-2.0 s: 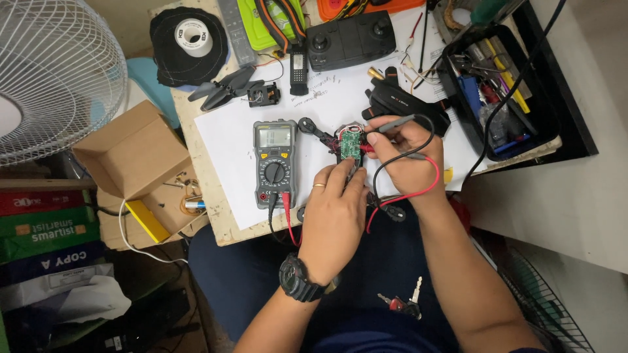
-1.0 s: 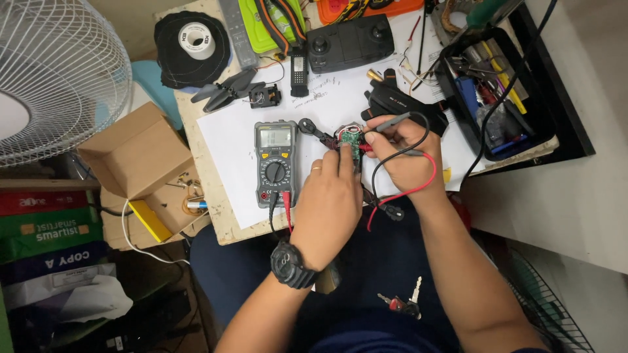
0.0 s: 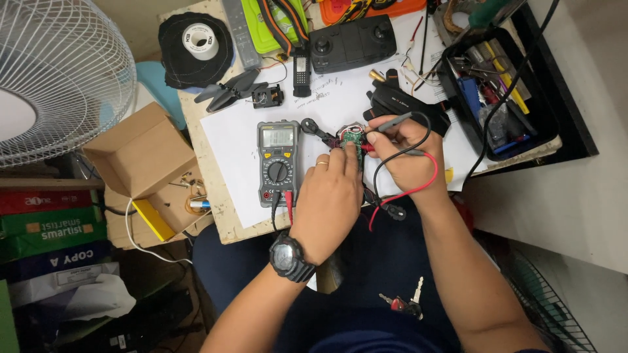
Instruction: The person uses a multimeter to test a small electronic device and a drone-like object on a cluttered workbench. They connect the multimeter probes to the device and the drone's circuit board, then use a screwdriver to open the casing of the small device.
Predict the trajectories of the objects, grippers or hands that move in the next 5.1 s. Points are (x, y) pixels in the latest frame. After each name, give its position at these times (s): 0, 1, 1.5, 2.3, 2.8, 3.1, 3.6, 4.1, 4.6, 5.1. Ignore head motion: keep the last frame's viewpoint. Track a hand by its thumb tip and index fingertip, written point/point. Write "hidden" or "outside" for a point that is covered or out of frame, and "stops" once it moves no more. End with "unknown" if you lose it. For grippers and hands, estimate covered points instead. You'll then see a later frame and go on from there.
grey digital multimeter: (278, 164) (278, 164) (278, 164) (278, 164) (276, 165) (279, 165) (268, 171) (189, 165) (201, 146) (202, 148)
red and black multimeter probes: (391, 136) (390, 136) (392, 135) (391, 136) (391, 138) (404, 138) (397, 168) (382, 173) (400, 172) (431, 157)
opened drone with green circuit board: (351, 145) (350, 143) (351, 143) (350, 163) stops
left hand: (356, 178)/(351, 145) (357, 177)/(350, 147) (358, 177)/(350, 146) (308, 189)/(292, 162) (298, 194)/(258, 162) (301, 189)/(254, 159) (289, 196)/(242, 165) (218, 186)/(163, 168) (231, 165)/(174, 146) (320, 224)/(306, 207)
right hand: (372, 136)/(371, 125) (370, 136)/(369, 123) (370, 136)/(370, 123) (374, 135)/(374, 123) (372, 136)/(372, 125) (384, 137)/(386, 124) (380, 165)/(378, 155) (361, 173)/(358, 165) (374, 170)/(378, 157) (419, 136)/(410, 153)

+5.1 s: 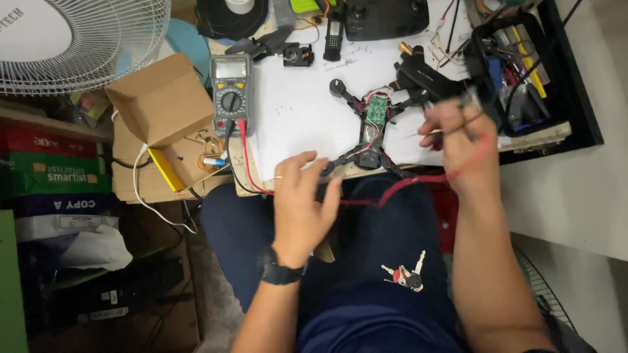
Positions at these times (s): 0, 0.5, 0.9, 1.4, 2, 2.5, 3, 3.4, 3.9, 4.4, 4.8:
red and black multimeter probes: (451, 126) (432, 122) (444, 148) (446, 159) (429, 171) (384, 187) (347, 214) (353, 196) (340, 196) (364, 177) (355, 179)
opened drone with green circuit board: (374, 127) (373, 118) (371, 116) (366, 110) (366, 137) stops
left hand: (337, 180)/(327, 161) (377, 140)/(355, 118) (380, 133)/(356, 125) (360, 133)/(344, 110) (347, 147)/(357, 127) (353, 190)/(364, 172) (313, 220)/(316, 229) (295, 221)/(302, 212) (330, 207)/(342, 184) (353, 184)/(359, 170) (346, 187)/(352, 172)
right hand: (443, 104)/(431, 121) (405, 106)/(406, 99) (409, 139)/(407, 135) (412, 154)/(408, 144) (410, 172)/(402, 171) (388, 204)/(379, 194) (348, 227)/(335, 212) (353, 207)/(349, 185) (330, 218)/(317, 195) (337, 57)/(318, 45) (334, 58)/(324, 52)

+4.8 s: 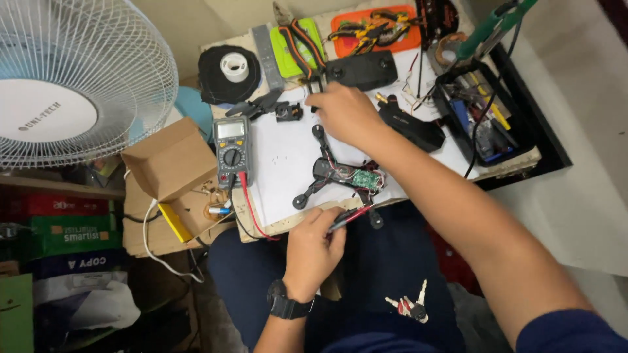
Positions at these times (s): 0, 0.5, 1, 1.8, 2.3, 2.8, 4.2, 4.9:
red and black multimeter probes: (348, 217) (343, 199) (327, 172) (347, 161) (329, 168) (312, 157) (319, 171) (329, 161)
small black battery pack with white label: (315, 89) (334, 112) (368, 141) (363, 148) (354, 144) (344, 149) (351, 162) (366, 156)
left hand: (341, 225)/(344, 211) (340, 207)/(342, 194) (342, 173)/(348, 165) (364, 163)/(357, 151) (348, 167)/(344, 164) (338, 155)/(325, 140) (346, 169)/(331, 155) (356, 162)/(337, 145)
right hand: (320, 112)/(310, 107) (338, 130)/(329, 119) (384, 160)/(379, 142) (374, 168)/(371, 149) (373, 165)/(373, 143) (365, 168)/(365, 143) (360, 173)/(351, 160) (371, 171)/(370, 153)

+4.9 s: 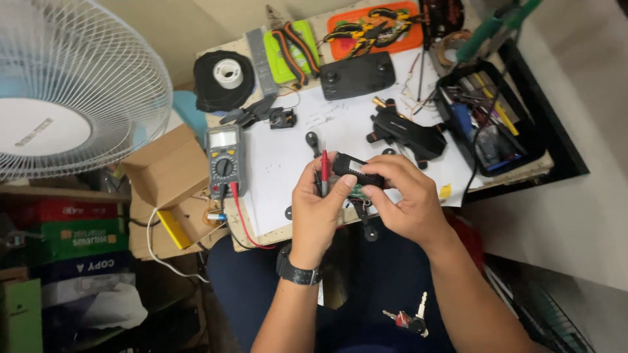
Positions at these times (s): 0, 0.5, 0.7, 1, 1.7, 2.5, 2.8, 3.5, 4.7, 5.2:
red and black multimeter probes: (323, 174) (353, 127) (340, 119) (341, 115) (339, 126) (350, 131) (346, 133) (337, 141) (333, 139) (325, 141)
small black battery pack with white label: (358, 171) (396, 131) (389, 122) (390, 118) (389, 124) (394, 130) (388, 133) (380, 144) stops
left hand: (350, 176)/(332, 156) (389, 138)/(380, 112) (383, 139)/(368, 107) (383, 135)/(367, 106) (371, 136)/(358, 115) (384, 136)/(373, 127) (378, 148)/(367, 134) (371, 153)/(365, 141) (376, 136)/(371, 112) (382, 142)/(365, 122)
right hand: (365, 185)/(363, 167) (403, 151)/(415, 128) (393, 144)/(414, 113) (401, 136)/(406, 116) (393, 141)/(396, 121) (386, 152)/(413, 128) (385, 154)/(410, 132) (374, 166)/(398, 142) (382, 159)/(396, 137) (380, 161)/(396, 134)

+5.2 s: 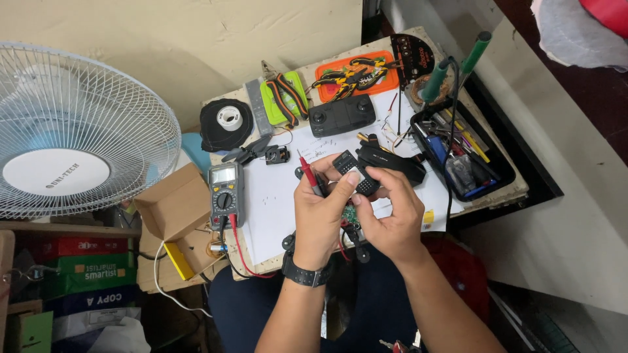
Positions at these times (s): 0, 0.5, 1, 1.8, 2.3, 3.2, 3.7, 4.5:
red and black multimeter probes: (310, 176) (288, 173) (243, 231) (280, 224) (299, 210) (320, 245) hidden hidden
opened drone with green circuit board: (348, 216) (348, 216) (323, 213) (364, 130) (358, 122) (356, 139) stops
small black battery pack with white label: (356, 174) (331, 178) (265, 250) (302, 233) (319, 216) (306, 217) stops
left hand: (360, 175)/(345, 158) (322, 175)/(317, 159) (263, 234)/(274, 213) (303, 224)/(307, 206) (319, 221)/(314, 214) (329, 254)/(333, 228) (367, 282)/(366, 261) (314, 232)/(299, 202)
right hand: (359, 192)/(370, 168) (349, 206)/(361, 173) (333, 225)/(325, 204) (360, 141)/(368, 125) (349, 135)/(359, 114) (326, 219)/(320, 216) (381, 194)/(376, 191) (383, 207)/(389, 207)

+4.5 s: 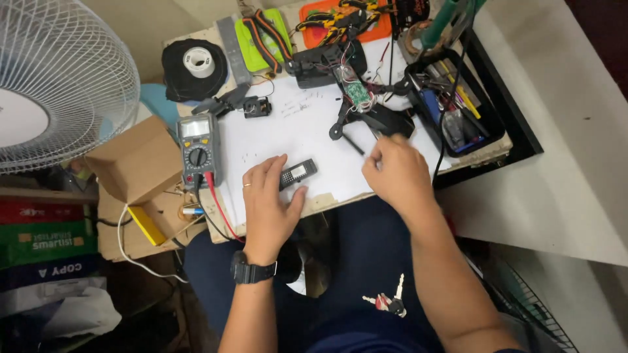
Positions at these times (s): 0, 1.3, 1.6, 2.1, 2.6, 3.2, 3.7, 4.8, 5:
small black battery pack with white label: (297, 173) (311, 169) stops
black precision screwdriver: (354, 145) (355, 143) (347, 144) (327, 139) (324, 141) (323, 143) (325, 142) (332, 148) (335, 141)
left hand: (300, 189)/(285, 155) (316, 180)/(303, 145) (315, 179)/(303, 145) stops
right hand: (372, 163)/(378, 163) (345, 153)/(374, 117) (341, 153)/(359, 119) (322, 144)/(319, 131) (321, 140)/(314, 134) (317, 148)/(309, 129) (322, 143)/(309, 127) (323, 152)/(320, 139) (331, 151)/(324, 136)

